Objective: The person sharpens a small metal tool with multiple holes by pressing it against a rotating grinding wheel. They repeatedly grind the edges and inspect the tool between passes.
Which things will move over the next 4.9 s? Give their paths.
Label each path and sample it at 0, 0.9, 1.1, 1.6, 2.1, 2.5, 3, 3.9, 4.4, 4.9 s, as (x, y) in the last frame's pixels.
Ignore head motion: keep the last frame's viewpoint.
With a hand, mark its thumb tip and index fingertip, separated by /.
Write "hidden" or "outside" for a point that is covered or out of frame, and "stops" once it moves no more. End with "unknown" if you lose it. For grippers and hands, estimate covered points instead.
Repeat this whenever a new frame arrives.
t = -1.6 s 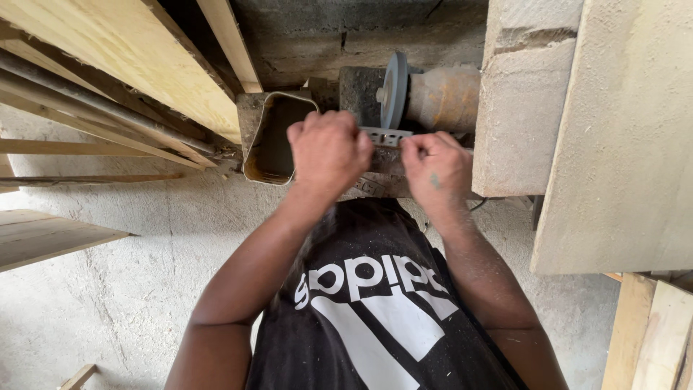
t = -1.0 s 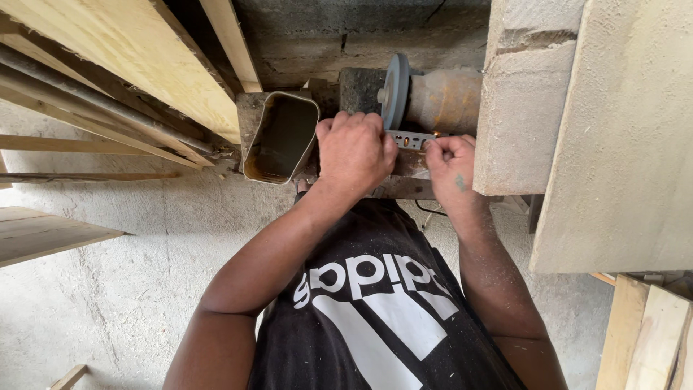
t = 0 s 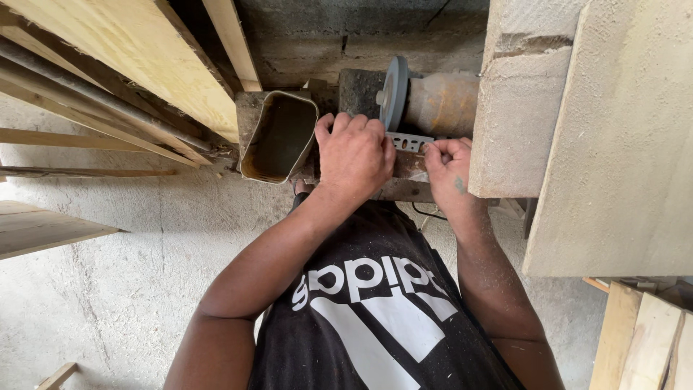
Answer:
small metal blade with holes: (405, 142) (402, 141) (399, 140) (380, 137) (397, 139) (380, 136) (390, 137) (399, 148) (361, 231) (363, 239)
left hand: (385, 139)/(374, 141) (381, 142)/(373, 142) (373, 138)/(363, 138) (358, 134)/(347, 140) (371, 135)/(360, 140) (357, 132)/(346, 141) (368, 135)/(355, 141) (371, 149)/(361, 150) (352, 208)/(350, 193) (353, 233)/(360, 196)
right hand: (428, 147)/(432, 152) (425, 145)/(429, 151) (420, 145)/(425, 149) (405, 142)/(410, 145) (419, 145)/(425, 149) (404, 141)/(410, 145) (413, 144)/(417, 148) (427, 156)/(430, 159) (367, 273)/(374, 265) (362, 282)/(372, 275)

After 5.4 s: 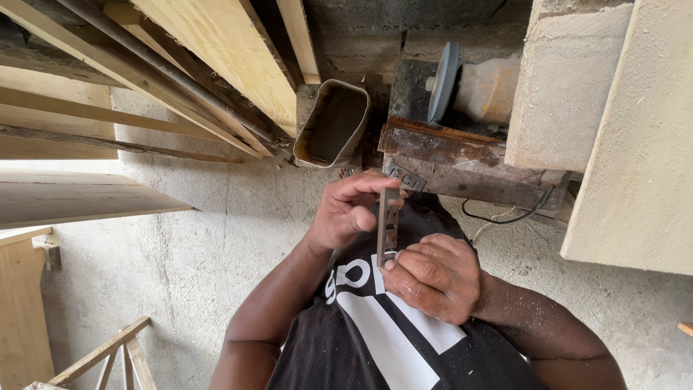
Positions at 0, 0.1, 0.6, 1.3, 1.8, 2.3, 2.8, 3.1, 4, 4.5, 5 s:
small metal blade with holes: (387, 226) (386, 228) (383, 226) (400, 232) (399, 235) (421, 161) (433, 127) (417, 124) (452, 129) (422, 123) (430, 125)
left hand: (363, 219)/(393, 184) (364, 208)/(394, 185) (374, 203)/(391, 184) (391, 210)/(399, 213) (390, 212)/(397, 214) (391, 161)/(392, 159) (411, 122)/(397, 129) (395, 120)/(383, 126) (431, 123)/(416, 129) (401, 118)/(388, 123) (409, 120)/(396, 123)
right hand: (380, 276)/(386, 266) (379, 277)/(384, 269) (376, 276)/(382, 267) (387, 275)/(411, 259) (386, 275)/(410, 261) (454, 162)/(454, 161) (457, 129)/(462, 134) (441, 127)/(444, 134) (478, 133)/(480, 142) (445, 130)/(451, 135) (452, 129)/(457, 135)

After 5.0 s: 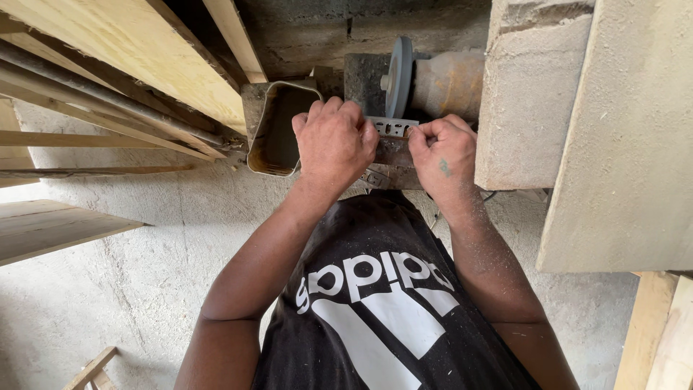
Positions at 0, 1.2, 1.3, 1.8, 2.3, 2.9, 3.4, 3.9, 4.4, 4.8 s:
small metal blade with holes: (391, 127) (386, 127) (381, 127) (376, 127) (372, 135) (384, 134) (394, 133) (383, 130) (396, 130) (400, 130)
left hand: (369, 125)/(356, 128) (363, 127)/(349, 122) (359, 126)/(347, 122) (351, 126)/(344, 127) (344, 130)/(337, 132) (290, 119)/(296, 111) (368, 124)/(365, 119) (363, 128)/(351, 130) (374, 129)/(362, 137) (375, 128)/(362, 137)
right hand: (413, 129)/(419, 135) (409, 135)/(415, 141) (403, 137)/(411, 142) (397, 138)/(404, 140) (397, 149)/(403, 143) (408, 162)/(412, 153) (421, 134)/(422, 129) (411, 129)/(416, 128) (422, 131)/(428, 131) (420, 128)/(427, 135)

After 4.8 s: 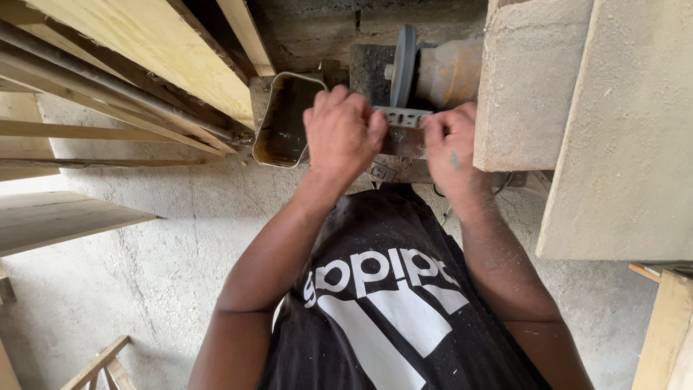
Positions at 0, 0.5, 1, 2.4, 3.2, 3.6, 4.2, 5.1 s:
small metal blade with holes: (403, 117) (395, 116) (413, 117) (376, 113) (401, 116) (387, 114) (413, 123) (382, 220)
left hand: (377, 115)/(364, 124) (373, 115)/(358, 122) (386, 114)/(373, 121) (352, 112)/(341, 118) (375, 113)/(364, 117) (364, 114)/(352, 119) (386, 123)/(376, 121) (372, 206)/(371, 199)
right hand: (423, 116)/(431, 123) (419, 116)/(425, 125) (431, 118)/(438, 123) (401, 117)/(408, 121) (423, 120)/(431, 124) (412, 119)/(419, 122) (433, 137)/(437, 138) (390, 264)/(397, 243)

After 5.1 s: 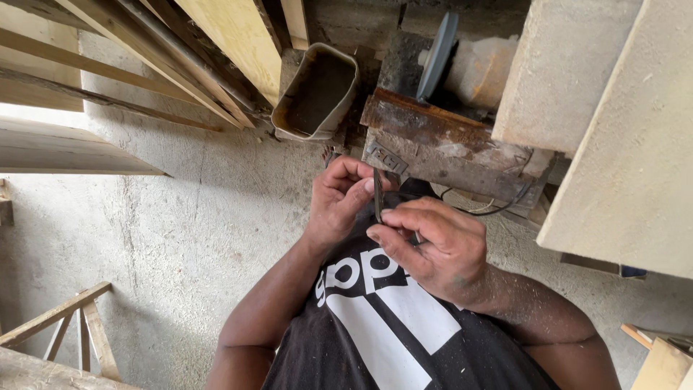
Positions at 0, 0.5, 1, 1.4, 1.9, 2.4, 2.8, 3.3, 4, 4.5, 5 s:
small metal blade with holes: (378, 196) (386, 192) (351, 164) (314, 138) (302, 102) (289, 65) (389, 101) (414, 107) (403, 103) (435, 111) (399, 99)
left hand: (371, 183)/(372, 176) (376, 180)/(376, 174) (341, 151)/(330, 133) (309, 131)/(298, 94) (319, 84)/(329, 57) (309, 53)/(313, 41) (360, 87)/(362, 79) (392, 98)/(381, 98) (384, 95)/(370, 102) (415, 102)/(398, 108) (377, 94)/(363, 99)
right hand: (376, 237)/(388, 218) (386, 232)/(398, 213) (363, 197)/(370, 191) (338, 162)/(334, 162) (355, 179)/(359, 156) (384, 154)/(385, 142) (420, 119)/(423, 111) (438, 110)/(442, 115) (427, 111)/(430, 124) (458, 116)/(459, 127) (423, 108)/(429, 119)

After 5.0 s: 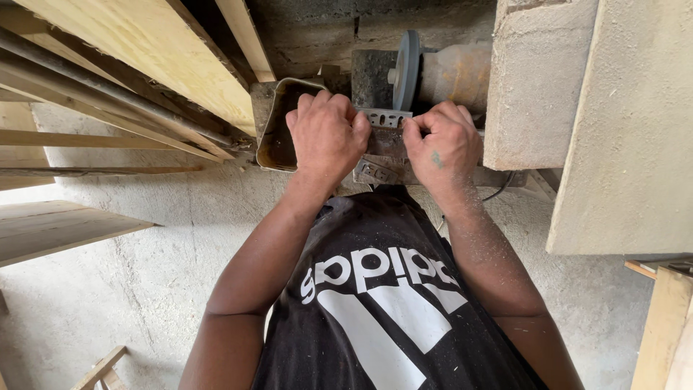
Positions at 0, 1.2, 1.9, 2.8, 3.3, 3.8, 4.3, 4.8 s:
small metal blade with holes: (384, 118) (404, 120) (406, 120) (394, 118) (416, 118) (382, 116) (393, 117) (415, 119)
left hand: (362, 118)/(350, 125) (382, 117)/(368, 125) (385, 115)/(373, 120) (372, 115)/(361, 119) (391, 116)/(378, 121) (360, 119)/(348, 121) (368, 118)/(357, 125) (392, 117)/(381, 123)
right hand: (409, 121)/(418, 131) (428, 125)/(433, 132) (429, 121)/(435, 129) (418, 120)/(426, 128) (437, 121)/(444, 129) (406, 121)/(415, 128) (415, 120)/(424, 127) (438, 121)/(445, 131)

